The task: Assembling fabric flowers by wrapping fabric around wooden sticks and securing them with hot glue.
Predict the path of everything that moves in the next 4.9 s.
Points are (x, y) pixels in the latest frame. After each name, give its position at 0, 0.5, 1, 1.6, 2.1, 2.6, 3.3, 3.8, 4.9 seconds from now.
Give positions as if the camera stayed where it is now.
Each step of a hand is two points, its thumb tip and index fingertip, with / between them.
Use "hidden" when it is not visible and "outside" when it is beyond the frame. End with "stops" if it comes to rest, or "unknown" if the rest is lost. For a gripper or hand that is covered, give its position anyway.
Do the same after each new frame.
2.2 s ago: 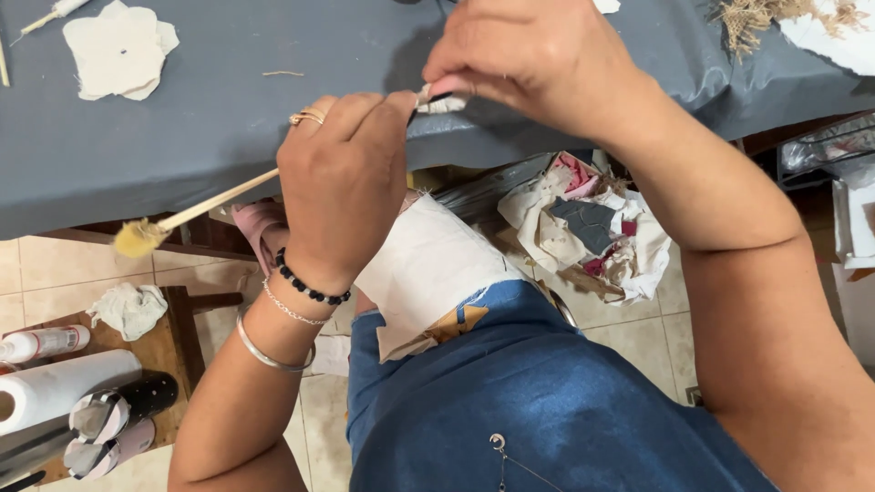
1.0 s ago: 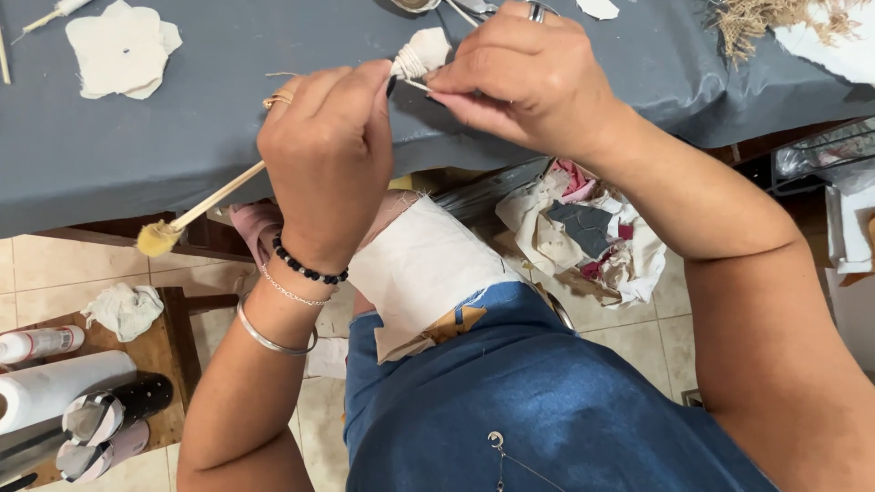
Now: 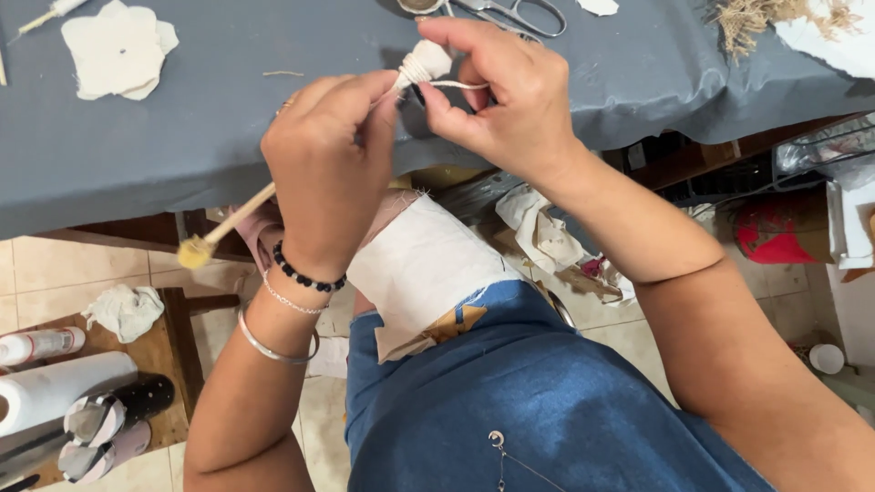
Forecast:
wooden stick with white fabric bud: (312, 156) (291, 148) (267, 163) (297, 133) (276, 151) (295, 124) (284, 132) (257, 144) (283, 137)
white cotton string: (458, 85) (405, 89) (412, 80) (410, 84) (411, 73) (403, 77) (396, 57) (408, 76) (406, 80)
left hand: (381, 90)/(391, 81) (357, 71)/(370, 75) (388, 92)/(393, 115) (372, 66)/(385, 60) (387, 88)/(401, 90) (365, 59)/(377, 52) (372, 81)/(385, 77) (351, 83)/(375, 79) (382, 86)/(391, 89)
right hand: (432, 76)/(430, 30) (426, 96)/(429, 93) (424, 42)/(410, 42) (428, 102)/(418, 95) (417, 38)/(413, 40) (416, 99)/(399, 93) (409, 31)/(400, 39) (426, 51)/(414, 60) (407, 61)/(406, 52)

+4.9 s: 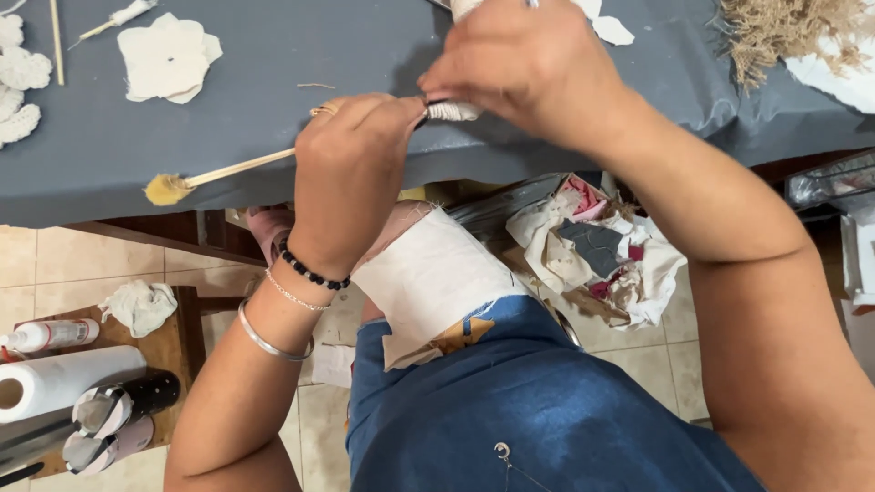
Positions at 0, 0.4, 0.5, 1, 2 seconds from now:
wooden stick with white fabric bud: (312, 148) (322, 141) (326, 135) (316, 143) (316, 150)
white cotton string: (429, 100) (459, 69) (424, 92) (416, 100) (427, 96)
left hand: (406, 105)/(414, 108) (415, 114)/(412, 112) (388, 105)/(406, 94) (356, 99)/(391, 76) (391, 114)/(416, 109)
right hand: (431, 83)/(430, 74) (432, 103)/(426, 106) (430, 118)/(420, 106) (429, 114)/(425, 104) (434, 64)/(432, 70)

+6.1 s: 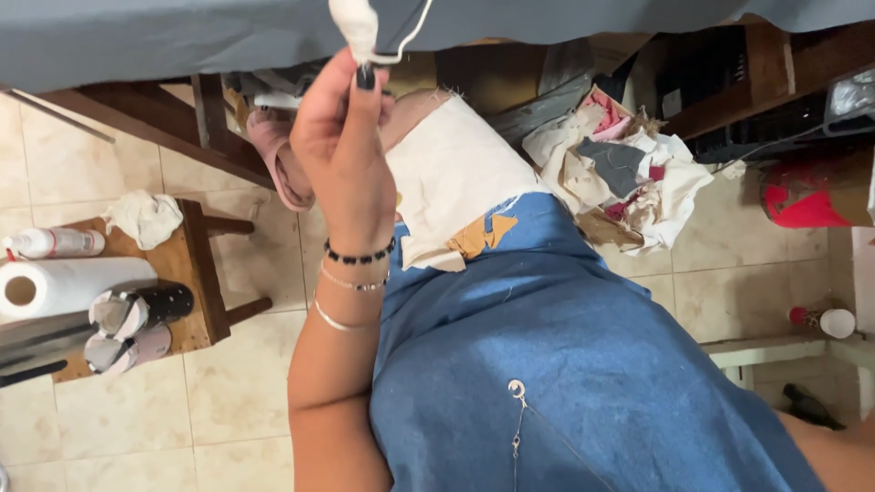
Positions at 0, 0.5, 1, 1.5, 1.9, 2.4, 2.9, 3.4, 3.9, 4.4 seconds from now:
wooden stick with white fabric bud: (366, 75) (349, 78) (344, 91) (362, 101) (358, 100) (355, 107) (349, 106) (356, 108) (348, 117) (475, 132)
metal scissors: hidden (522, 105) (428, 149) (407, 125) (398, 113) (400, 108) (394, 111) (401, 109) hidden hidden
left hand: (363, 77)/(356, 41) (347, 65)/(338, 30) (342, 87)/(326, 57) (360, 90)/(352, 65) (352, 81)/(350, 55) (344, 89)/(341, 61) (337, 86)/(338, 59) (344, 92)/(343, 62) (349, 116)/(342, 93) (473, 133)/(469, 111)

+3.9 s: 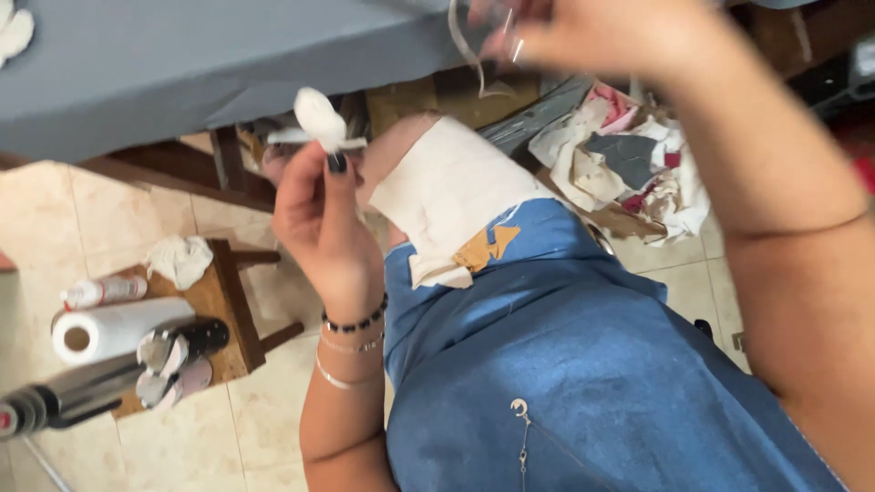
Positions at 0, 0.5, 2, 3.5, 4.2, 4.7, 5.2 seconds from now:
wooden stick with white fabric bud: (338, 161) (459, 161) (488, 183) (500, 178) (514, 163) (489, 153) (622, 98)
left hand: (338, 161)/(329, 140) (456, 162)/(451, 141) (511, 162)/(521, 146) (505, 173)/(511, 159) (514, 177)/(525, 158) (498, 146)/(491, 114) (616, 106)/(623, 65)

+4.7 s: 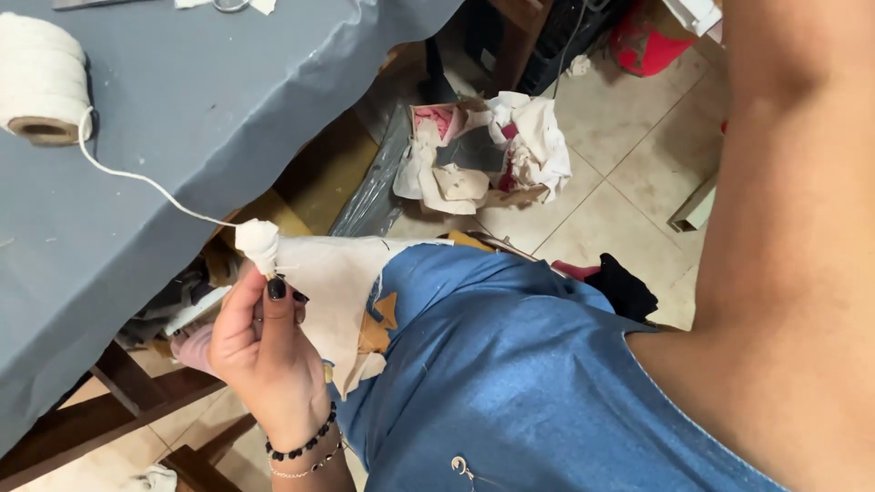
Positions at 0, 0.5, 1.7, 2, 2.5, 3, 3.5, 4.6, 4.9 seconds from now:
wooden stick with white fabric bud: (278, 294) (332, 202) outside outside outside outside outside (393, 147) (366, 191)
left hand: (278, 287)/(259, 262) (332, 211)/(313, 180) outside (569, 7)/outside (573, 2)/outside (572, 1)/outside (559, 15)/outside (389, 161)/(381, 135) (363, 208)/(358, 179)

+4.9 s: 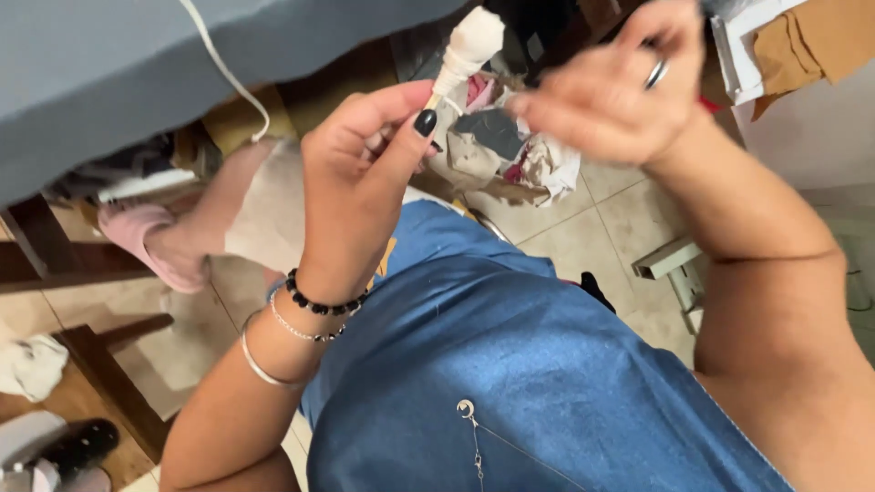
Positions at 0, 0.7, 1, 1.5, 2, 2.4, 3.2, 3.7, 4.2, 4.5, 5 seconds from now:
wooden stick with white fabric bud: (432, 102) (371, 174) (345, 196) (282, 234) (300, 230) (300, 240) (286, 247) (343, 192) (340, 198) (336, 194) (343, 200)
left hand: (423, 121)/(428, 86) (366, 184)/(373, 148) (358, 180)/(369, 148) (350, 176)/(371, 168) (373, 197)/(361, 193) (377, 206)/(345, 206) (357, 208)/(368, 234) (334, 204)/(296, 215) (338, 201)/(302, 219) (332, 199)/(301, 214) (341, 199)/(319, 184)
right hand: (521, 68)/(581, 99) (431, 149)/(398, 170) (404, 167)/(386, 161) (377, 140)/(378, 148) (411, 163)/(396, 153) (393, 140)/(375, 146) (400, 219)/(396, 196) (391, 123)/(372, 117) (358, 199)/(359, 182) (362, 185)/(366, 169) (356, 189)/(361, 182)

